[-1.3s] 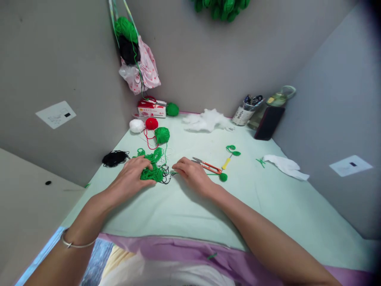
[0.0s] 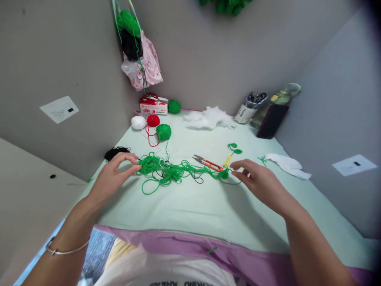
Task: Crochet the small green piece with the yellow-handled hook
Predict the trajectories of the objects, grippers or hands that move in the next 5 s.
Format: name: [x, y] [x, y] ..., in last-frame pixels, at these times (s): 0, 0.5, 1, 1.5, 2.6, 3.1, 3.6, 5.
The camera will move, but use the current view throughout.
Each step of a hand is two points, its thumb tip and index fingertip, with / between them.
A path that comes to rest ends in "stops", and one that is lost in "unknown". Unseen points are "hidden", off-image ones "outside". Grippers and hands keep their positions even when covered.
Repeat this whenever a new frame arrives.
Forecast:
loose green yarn bundle: [164, 169] [164, 171] [161, 172] [160, 170] [133, 164] [145, 168] [154, 169] [162, 179]
small green crochet piece: [224, 174] [224, 174] [224, 174] [224, 174] [224, 174] [224, 174] [224, 174] [224, 215]
yellow-handled crochet hook: [227, 161] [227, 161] [227, 161] [227, 161] [227, 161] [227, 161] [227, 161] [268, 236]
left hand: [142, 166]/[137, 166] [161, 174]/[159, 177] [170, 174]/[168, 172] [148, 160]/[147, 171] [106, 148]/[98, 152] [183, 174]/[187, 176] [197, 187]/[200, 184] [239, 211]/[221, 206]
right hand: [234, 172]/[231, 172] [175, 172]/[170, 173] [174, 175]/[172, 173] [184, 168]/[183, 167] [213, 179]/[205, 182] unknown

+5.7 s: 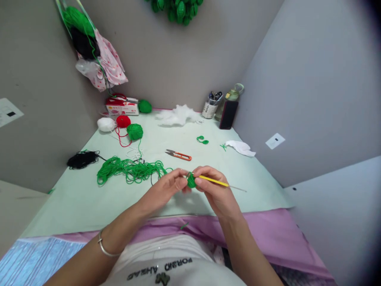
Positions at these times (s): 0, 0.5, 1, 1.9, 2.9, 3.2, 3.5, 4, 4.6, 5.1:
loose green yarn bundle: [128, 170] [121, 170] [114, 166] [103, 161] stops
small green crochet piece: [191, 181] [210, 183] [228, 173] [189, 181] [184, 183] [186, 183] [182, 182] [177, 181] [180, 178] [181, 181]
yellow-handled crochet hook: [214, 181] [229, 177] [244, 172] [211, 184] [205, 176] [206, 174] [207, 168] [208, 194] [197, 202] [207, 181]
left hand: [192, 181]/[190, 186] [115, 138]/[113, 148] unknown
right hand: [194, 178]/[195, 177] [215, 177]/[216, 179] [227, 168]/[229, 167] [190, 180]/[192, 179] [189, 174]/[186, 173] [192, 173]/[189, 174] [198, 167]/[192, 173] [190, 186]/[179, 183] [189, 187]/[178, 178] [190, 177]/[183, 176]

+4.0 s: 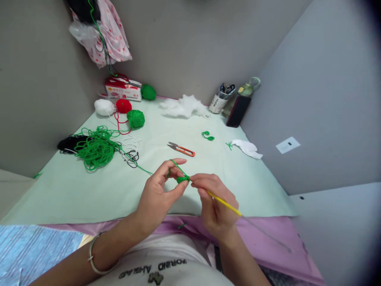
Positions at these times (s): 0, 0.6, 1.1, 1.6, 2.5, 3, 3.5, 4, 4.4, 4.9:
small green crochet piece: [183, 180] [187, 177] [188, 181] [188, 181] [188, 181] [189, 183] [187, 181] [188, 187] [190, 181] [183, 183]
yellow-handled crochet hook: [224, 203] [210, 211] [224, 187] [227, 179] [227, 200] [225, 174] [232, 197] [211, 207] [226, 177] [203, 213]
left hand: [188, 180]/[185, 164] [193, 176]/[186, 158] [196, 181]/[193, 162] [192, 175]/[193, 162] [192, 176]/[190, 163] [192, 180]/[191, 162] [192, 177]/[193, 166] [194, 176]/[195, 164] [192, 180]/[194, 164] [192, 183]/[188, 163]
right hand: [200, 189]/[188, 186] [197, 189]/[188, 179] [201, 179]/[194, 177] [210, 176]/[201, 175] [204, 185]/[195, 180] [213, 173]/[201, 176] [205, 185]/[195, 180] [198, 185]/[191, 178] [207, 174]/[200, 174] [195, 190]/[186, 183]

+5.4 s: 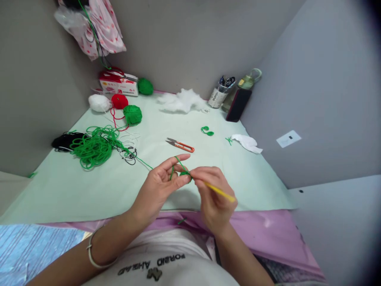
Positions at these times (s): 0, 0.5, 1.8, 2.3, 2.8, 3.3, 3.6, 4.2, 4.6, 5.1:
yellow-handled crochet hook: [219, 191] [227, 176] [233, 174] [239, 180] [225, 167] [225, 195] [235, 179] [232, 171] [228, 167] [235, 184]
left hand: [195, 176]/[191, 158] [193, 177]/[194, 161] [189, 174]/[188, 157] [193, 171]/[195, 161] [189, 177]/[190, 162] [188, 179]/[185, 159] [189, 172]/[191, 158] [189, 167]/[193, 158] [190, 175]/[193, 162] [193, 171]/[193, 159]
right hand: [197, 179]/[189, 175] [206, 170]/[198, 171] [218, 172]/[206, 175] [212, 175]/[203, 173] [214, 166]/[204, 172] [199, 183]/[189, 179] [212, 176]/[202, 174] [216, 168]/[206, 168] [216, 165]/[204, 170] [210, 176]/[200, 173]

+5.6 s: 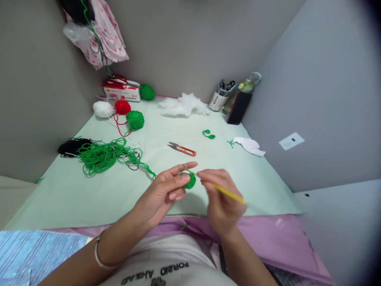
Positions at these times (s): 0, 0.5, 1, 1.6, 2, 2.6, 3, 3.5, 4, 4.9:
yellow-handled crochet hook: [227, 192] [227, 170] [233, 195] [228, 172] [228, 202] [228, 194] [226, 174] [216, 210] [235, 182] [227, 171]
left hand: [195, 174]/[197, 164] [191, 179]/[193, 166] [190, 180]/[186, 161] [190, 180]/[190, 166] [194, 180]/[192, 165] [194, 176]/[196, 167] [193, 179]/[196, 168] [192, 180]/[189, 162] [195, 179]/[195, 164] [192, 179]/[194, 166]
right hand: [207, 181]/[198, 178] [216, 170]/[204, 175] [206, 183]/[195, 180] [217, 172]/[205, 176] [205, 185]/[196, 181] [206, 182]/[197, 179] [212, 172]/[202, 174] [197, 190]/[188, 183] [216, 178]/[207, 179] [216, 170]/[205, 174]

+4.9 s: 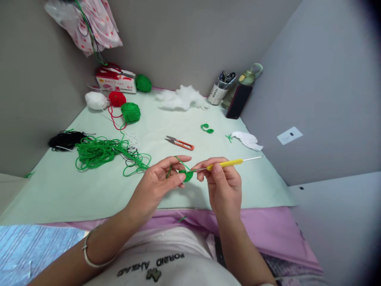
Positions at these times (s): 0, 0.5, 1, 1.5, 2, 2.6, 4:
small green crochet piece: [187, 176] [180, 171] [181, 174] [182, 172] [183, 171] [187, 174] [188, 180]
yellow-handled crochet hook: [226, 164] [217, 216] [204, 218] [233, 178] [208, 202] [226, 166] [232, 177]
left hand: [189, 173]/[191, 160] [182, 174]/[186, 160] [188, 177]/[187, 157] [187, 169]/[186, 153] [195, 173]/[192, 153] [190, 171]/[192, 159] [191, 174]/[193, 156]
right hand: [214, 163]/[203, 168] [194, 192]/[186, 183] [187, 188]/[180, 181] [217, 173]/[209, 173] [196, 179]/[188, 174] [213, 165]/[202, 167] [212, 173]/[203, 174]

